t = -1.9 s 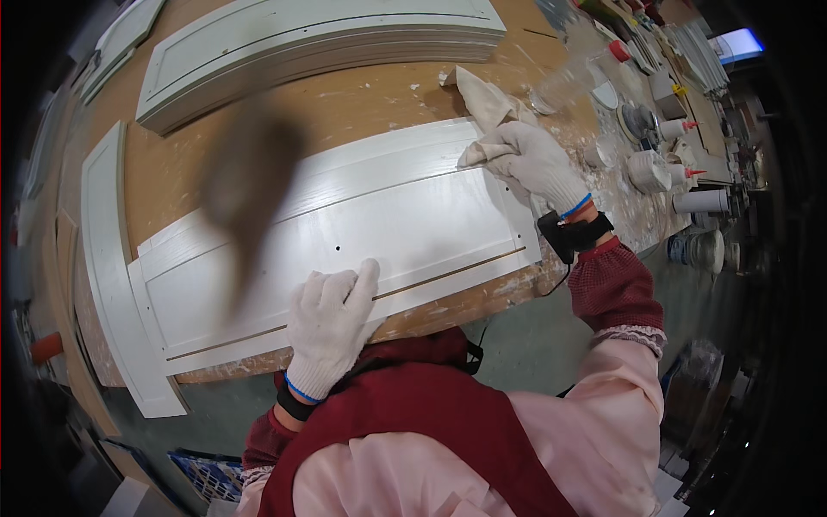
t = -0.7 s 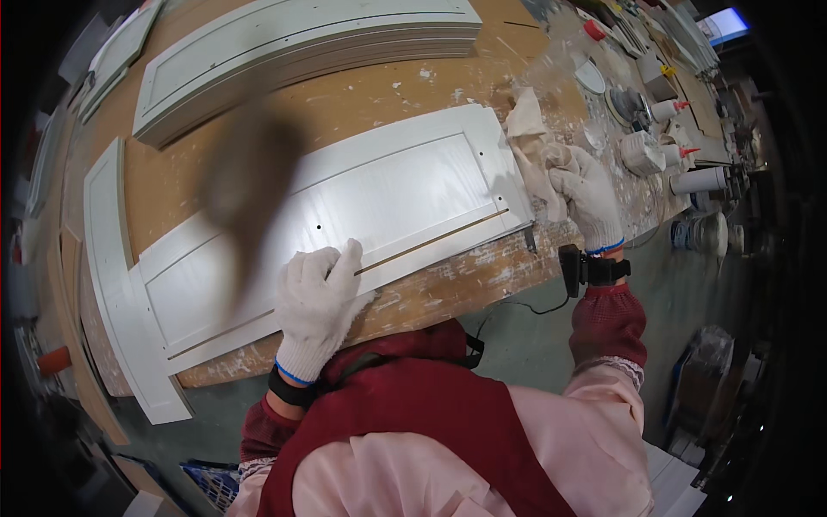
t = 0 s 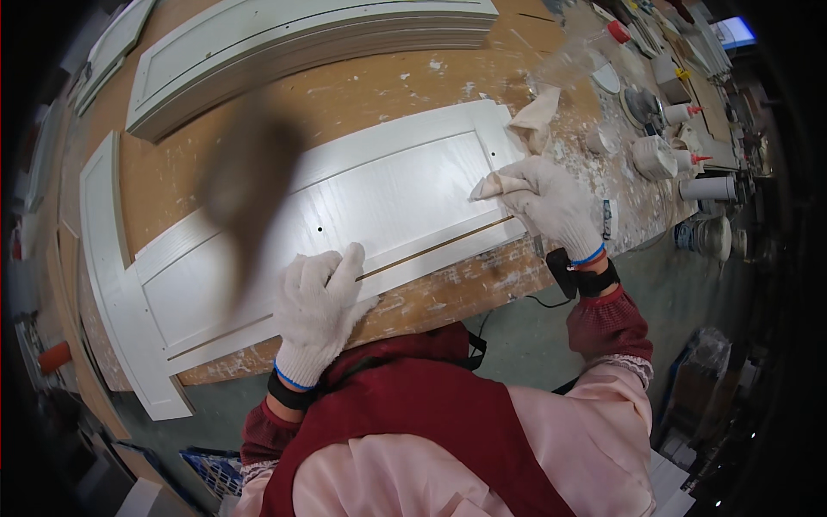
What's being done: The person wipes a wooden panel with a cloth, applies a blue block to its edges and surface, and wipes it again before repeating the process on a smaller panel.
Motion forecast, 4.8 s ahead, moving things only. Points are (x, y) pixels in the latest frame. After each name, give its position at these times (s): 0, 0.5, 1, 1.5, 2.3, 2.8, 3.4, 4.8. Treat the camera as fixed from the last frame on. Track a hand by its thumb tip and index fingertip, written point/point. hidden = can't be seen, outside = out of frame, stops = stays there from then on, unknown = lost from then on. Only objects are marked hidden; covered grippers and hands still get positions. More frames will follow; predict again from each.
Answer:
off-white wiping cloth: (530, 136) (526, 121) (518, 110) (278, 154) (253, 190) (252, 181) (251, 236) (204, 137)
white grooved wooden panel: (323, 231) (328, 242) (319, 240) (287, 236) (335, 172) (343, 177) (310, 202) (272, 237)
left hand: (363, 306)/(354, 248) (364, 308)/(358, 261) (383, 284)/(375, 253) (401, 261)/(399, 248) (434, 261)/(430, 231) (425, 259)/(420, 232) (407, 261)/(401, 236) (355, 256)/(380, 245)
right hand: (503, 197)/(489, 183) (500, 170)/(491, 166) (508, 105)/(499, 91) (221, 196)/(198, 214) (204, 336)/(196, 320) (194, 319)/(192, 301) (177, 320)/(179, 286) (80, 126)/(88, 100)

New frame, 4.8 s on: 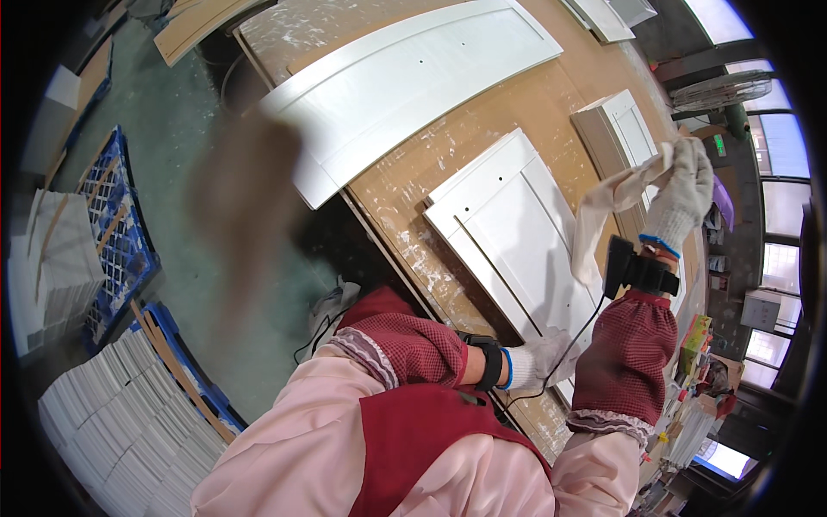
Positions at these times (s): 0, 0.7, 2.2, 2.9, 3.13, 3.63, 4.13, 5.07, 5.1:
off-white wiping cloth: (605, 204) (623, 168) (580, 166) stops
small blue block: hidden hidden (575, 429) (584, 436) (608, 423) (614, 402) (613, 400) (621, 398) (622, 399)
white grooved wooden panel: (536, 271) (528, 283) (564, 328) (560, 328) stops
left hand: (570, 356)/(565, 361) (555, 372)/(557, 367) (526, 363)/(558, 354) (520, 369)/(558, 356) (521, 373)/(556, 359) (531, 366)/(550, 362) stops
right hand: (675, 141)/(679, 139) (675, 165)/(696, 154) (549, 429)/(558, 429) (579, 431)/(586, 429) (599, 419)/(610, 415) (603, 402)/(618, 395) (601, 400)/(618, 392) (610, 399)/(625, 392) (611, 399)/(625, 392)

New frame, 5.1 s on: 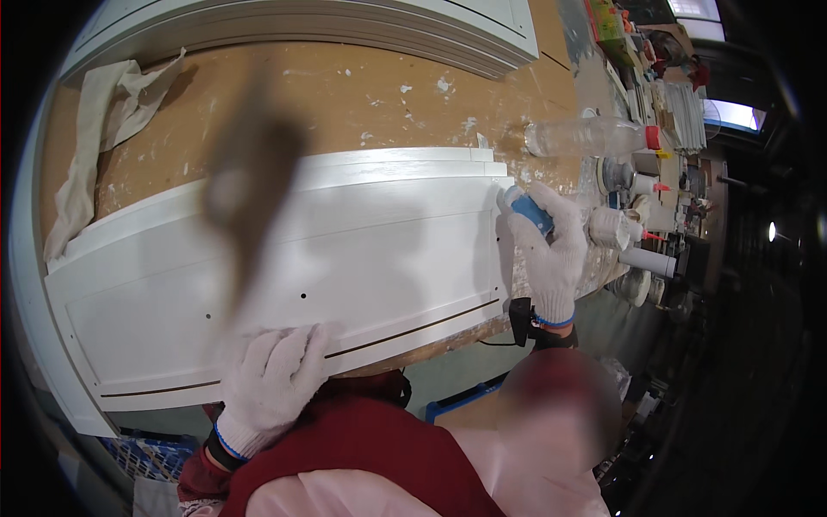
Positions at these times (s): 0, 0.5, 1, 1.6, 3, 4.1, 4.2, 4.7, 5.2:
small blue block: (530, 211) (550, 193) (538, 184) (520, 205) (516, 306) (510, 300) (510, 303) (505, 327) (511, 278)
left hand: (307, 352)/(317, 331) (309, 356)/(318, 331) (308, 357)/(315, 334) (316, 357)/(319, 332) (270, 375)/(262, 333) (274, 362)/(254, 325) (272, 363)/(253, 324) (272, 364)/(253, 324) (280, 369)/(265, 328)
right hand: (513, 220)/(531, 189) (539, 199)/(555, 176) (526, 192)/(539, 163) (508, 218)/(522, 183) (502, 310)/(522, 280) (498, 303)/(507, 274) (499, 306)/(506, 277) (496, 330)/(497, 305) (500, 282)/(509, 248)

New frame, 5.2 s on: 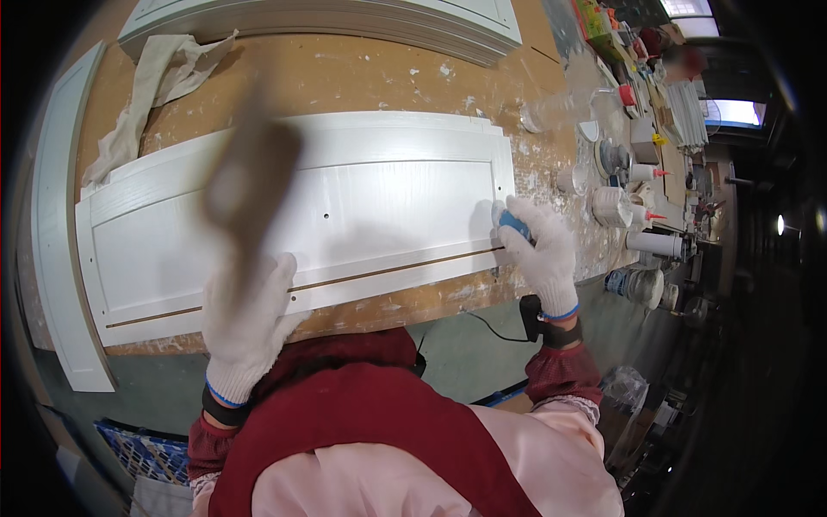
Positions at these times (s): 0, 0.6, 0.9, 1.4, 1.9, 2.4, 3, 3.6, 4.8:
off-white wiping cloth: (150, 90) (150, 90) (150, 90) (150, 90) (150, 90) (150, 90) (150, 90) (150, 90) (149, 108)
small blue block: (513, 225) (513, 208) (513, 194) (515, 167) (510, 157) (511, 162) (510, 141) (531, 222) hidden
white grooved wooden panel: (300, 225) (298, 233) (299, 238) (295, 245) (296, 247) (300, 247) (295, 245) (275, 207) (292, 174)
left hand: (293, 313)/(284, 260) (296, 312)/(283, 266) (298, 312)/(286, 268) (287, 314)/(279, 269) (292, 313)/(284, 270) (294, 316)/(288, 270) (296, 317)/(283, 269) (301, 314)/(288, 269) (217, 397)/(211, 397)
right hand: (504, 233)/(510, 201) (506, 216)/(508, 186) (506, 207)/(508, 178) (507, 181)/(513, 155) (503, 173)/(511, 145) (502, 176)/(512, 147) (500, 156)/(512, 132) (515, 218)/(536, 197) (172, 106)/(144, 86)

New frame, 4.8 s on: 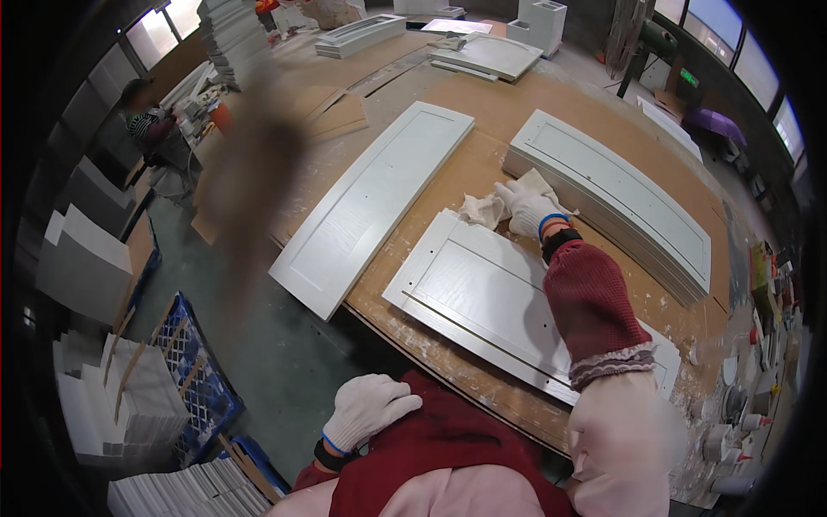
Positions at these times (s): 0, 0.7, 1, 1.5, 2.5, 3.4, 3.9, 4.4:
off-white wiping cloth: (491, 207) (560, 363) (581, 397) (640, 459) (656, 398) (650, 392) (638, 440) (545, 469)
white grooved wooden panel: (517, 308) (517, 308) (517, 308) (517, 308) (509, 351) (519, 340) (536, 340) (524, 333)
left hand: (416, 402)/(403, 399) (550, 396)/(560, 308) (562, 398)/(561, 337) (581, 434)/(605, 384) (596, 335)/(608, 306) (604, 336)/(610, 306) (608, 334)/(612, 304) (516, 401)/(547, 367)
right hand: (510, 221)/(496, 191) (537, 384)/(563, 309) (535, 413)/(605, 373) (644, 448)/(664, 429) (654, 387)/(645, 393) (652, 377)/(654, 374) (636, 430)/(631, 435) (539, 463)/(529, 456)

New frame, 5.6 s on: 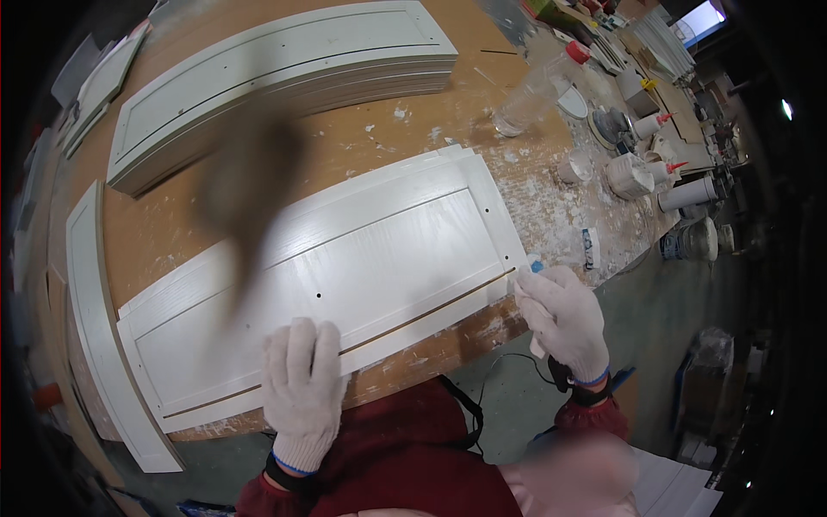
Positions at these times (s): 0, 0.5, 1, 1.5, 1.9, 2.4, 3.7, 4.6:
off-white wiping cloth: (530, 310) (506, 288) (519, 272) (533, 368) (457, 407) (398, 368) stops
left hand: (319, 356)/(319, 328) (359, 321)/(366, 295) (365, 318)/(374, 287) (359, 320)/(370, 288) (370, 338)/(375, 296) (353, 417)/(338, 381) (334, 391)/(325, 364) (346, 346)/(346, 323)
right hand: (524, 299)/(516, 285) (502, 282)/(503, 272) (515, 263)/(514, 255) (523, 355)/(527, 357) (433, 379)/(431, 377) (361, 384)/(345, 372) (530, 281)/(535, 250) (522, 277)/(519, 259)

